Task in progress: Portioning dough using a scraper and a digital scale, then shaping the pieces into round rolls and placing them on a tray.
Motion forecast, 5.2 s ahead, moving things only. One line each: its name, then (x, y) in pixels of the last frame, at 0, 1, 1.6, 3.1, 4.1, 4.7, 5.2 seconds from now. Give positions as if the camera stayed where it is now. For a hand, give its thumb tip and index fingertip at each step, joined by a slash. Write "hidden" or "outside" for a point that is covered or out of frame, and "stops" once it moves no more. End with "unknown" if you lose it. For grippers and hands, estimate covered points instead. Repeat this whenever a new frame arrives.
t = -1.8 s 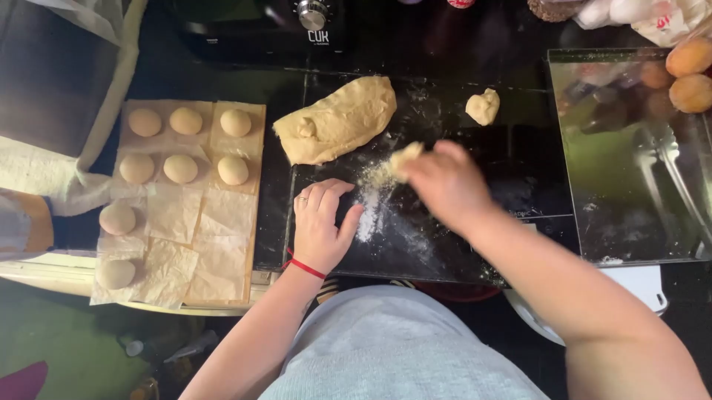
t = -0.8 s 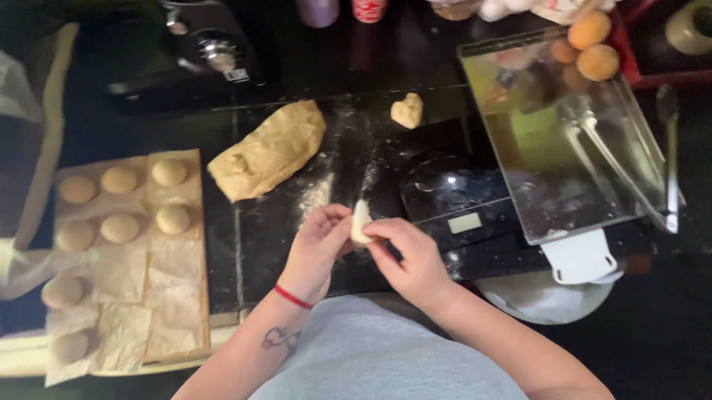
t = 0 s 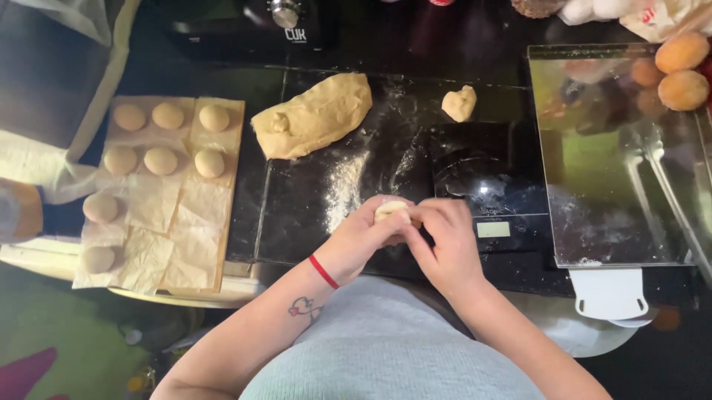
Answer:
small dough piece: (392, 212) (388, 200) (383, 209) (372, 220) (358, 219) (356, 231) (396, 219)
left hand: (410, 213)/(412, 203) (402, 206)/(398, 186) (381, 199)/(391, 189) (365, 195)/(390, 198) (366, 202)/(381, 200) (369, 222)/(387, 212) (320, 197)/(329, 149)
right hand: (400, 225)/(404, 213) (399, 213)/(398, 197) (376, 228)/(394, 197) (380, 228)/(379, 210) (370, 226)/(369, 203) (377, 214)/(352, 237) (400, 224)/(404, 203)

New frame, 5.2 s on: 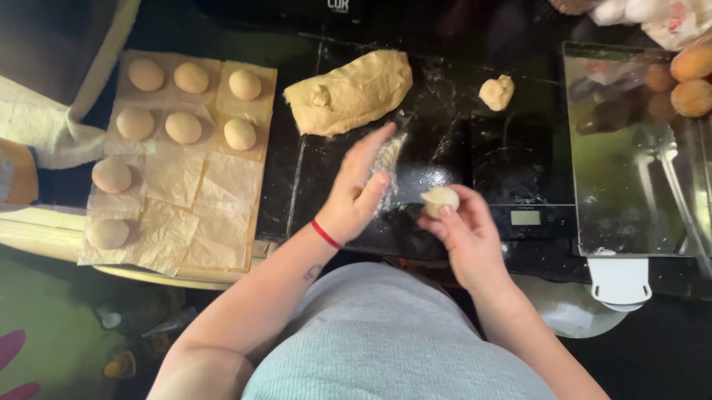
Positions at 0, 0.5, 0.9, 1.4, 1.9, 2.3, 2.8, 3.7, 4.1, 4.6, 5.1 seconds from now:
small dough piece: (441, 201) hidden hidden hidden hidden hidden hidden (435, 219) (432, 202) (415, 204) (397, 205)
small dough piece: (496, 92) (496, 92) (496, 92) (496, 92) (496, 92) (496, 92) (496, 92) (496, 92) (496, 92) (496, 92) (498, 75)
left hand: (385, 173)/(391, 125) (387, 179)/(374, 138) (383, 177)/(370, 140) (380, 175)/(369, 144) (378, 174)/(367, 144) (379, 174)/(367, 143) (382, 177)/(365, 154) (390, 181)/(376, 162) (389, 174)/(377, 142) (436, 218)/(465, 208) (402, 221)/(407, 192)
right hand: (446, 206)/(448, 186) (407, 182)/(414, 157) (383, 172)/(386, 154) (373, 178)/(378, 156) (373, 185)/(376, 159) (372, 225)/(368, 198) (388, 228)/(390, 205) (434, 223)/(430, 203) (412, 208)/(424, 167) (508, 118)/(521, 96) (491, 78)/(493, 67)

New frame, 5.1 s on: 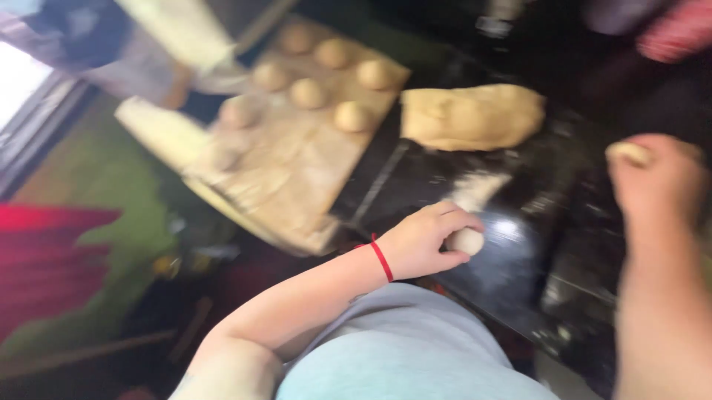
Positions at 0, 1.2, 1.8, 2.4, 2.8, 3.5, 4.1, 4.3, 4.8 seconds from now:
small dough piece: (466, 240) hidden (333, 154) stops
small dough piece: (629, 154) (498, 219) (520, 251) (535, 238) (516, 229) (516, 244) (526, 254) (528, 246) (528, 247)
left hand: (464, 257)/(482, 232) (373, 178)/(380, 150) (517, 252)/(520, 234) (524, 224)/(524, 219) (526, 247)/(526, 228) (522, 232)/(528, 230) (529, 238)/(521, 240) (526, 242)/(523, 235) (541, 252)/(536, 237)
right hand: (619, 156)/(627, 146) (498, 236)/(492, 218) (551, 248)/(534, 240) (525, 255)/(553, 239) (509, 257)/(545, 236) (515, 267)/(526, 247) (542, 256)/(545, 242) (550, 256)/(549, 242) (530, 261)/(552, 253)

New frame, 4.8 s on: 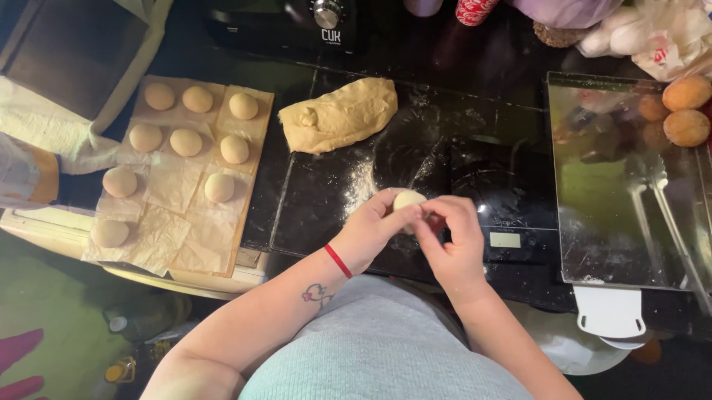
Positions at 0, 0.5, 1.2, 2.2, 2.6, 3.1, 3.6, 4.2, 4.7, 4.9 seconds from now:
small dough piece: (408, 206) (407, 211) (414, 202) (407, 215) (410, 217) (399, 215) (383, 217) (368, 232) (395, 208) (402, 202)
left hand: (419, 206)/(417, 195) (406, 201)/(415, 193) (417, 204)/(411, 185) (408, 191)/(419, 199) (411, 195)/(423, 204) (397, 178)/(411, 207) (372, 195)/(398, 186) (370, 212)/(392, 186) (350, 202)/(334, 160) (349, 203)/(334, 163)
right hand: (413, 217)/(424, 203) (405, 226)/(425, 208) (432, 207)/(427, 194) (416, 229)/(421, 210) (417, 232)/(425, 214) (416, 226)/(433, 204) (396, 220)/(387, 206) (385, 224)/(370, 218) (372, 214)/(379, 185) (402, 202)/(411, 180)

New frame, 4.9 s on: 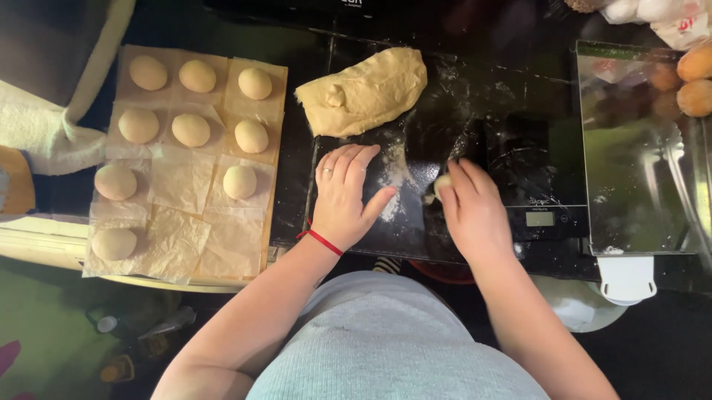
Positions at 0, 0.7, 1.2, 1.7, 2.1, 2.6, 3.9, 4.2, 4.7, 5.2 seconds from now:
small dough piece: (442, 186) hidden hidden hidden hidden hidden (331, 209) (233, 247) stops
left hand: (397, 192)/(376, 148) (396, 192)/(375, 148) (397, 193)/(376, 149) (392, 187)/(372, 147) (395, 189)/(373, 148) (395, 190)/(374, 149) (230, 314)/(202, 283) (239, 323)/(216, 281) (222, 297)/(179, 249) (158, 307)/(166, 269)
right hand: (442, 186)/(451, 161) (378, 233)/(376, 206) (381, 228)/(386, 202) (394, 201)/(392, 172) (381, 218)/(387, 190) (391, 216)/(392, 189) (329, 229)/(327, 197) (235, 268)/(214, 247) (280, 260)/(260, 233) (323, 252)/(311, 237)

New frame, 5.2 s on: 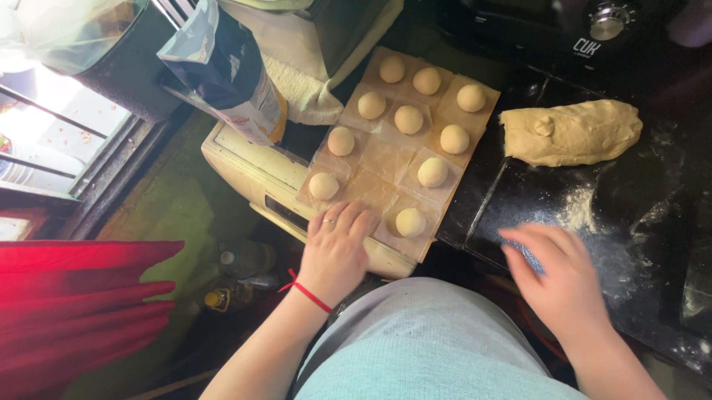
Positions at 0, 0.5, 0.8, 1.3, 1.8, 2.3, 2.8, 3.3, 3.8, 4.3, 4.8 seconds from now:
left hand: (349, 245)/(370, 217) (352, 212)/(352, 210) (365, 215)/(364, 214) (393, 233)/(375, 200) (401, 243)/(380, 196) (408, 241)/(399, 199) (581, 267)/(599, 238) outside outside outside outside
right hand: (510, 253)/(503, 236) (401, 177)/(404, 175) (394, 165)/(397, 165) (403, 167)/(401, 165) (404, 176)/(402, 177) (587, 265)/(575, 259) outside outside outside outside outside

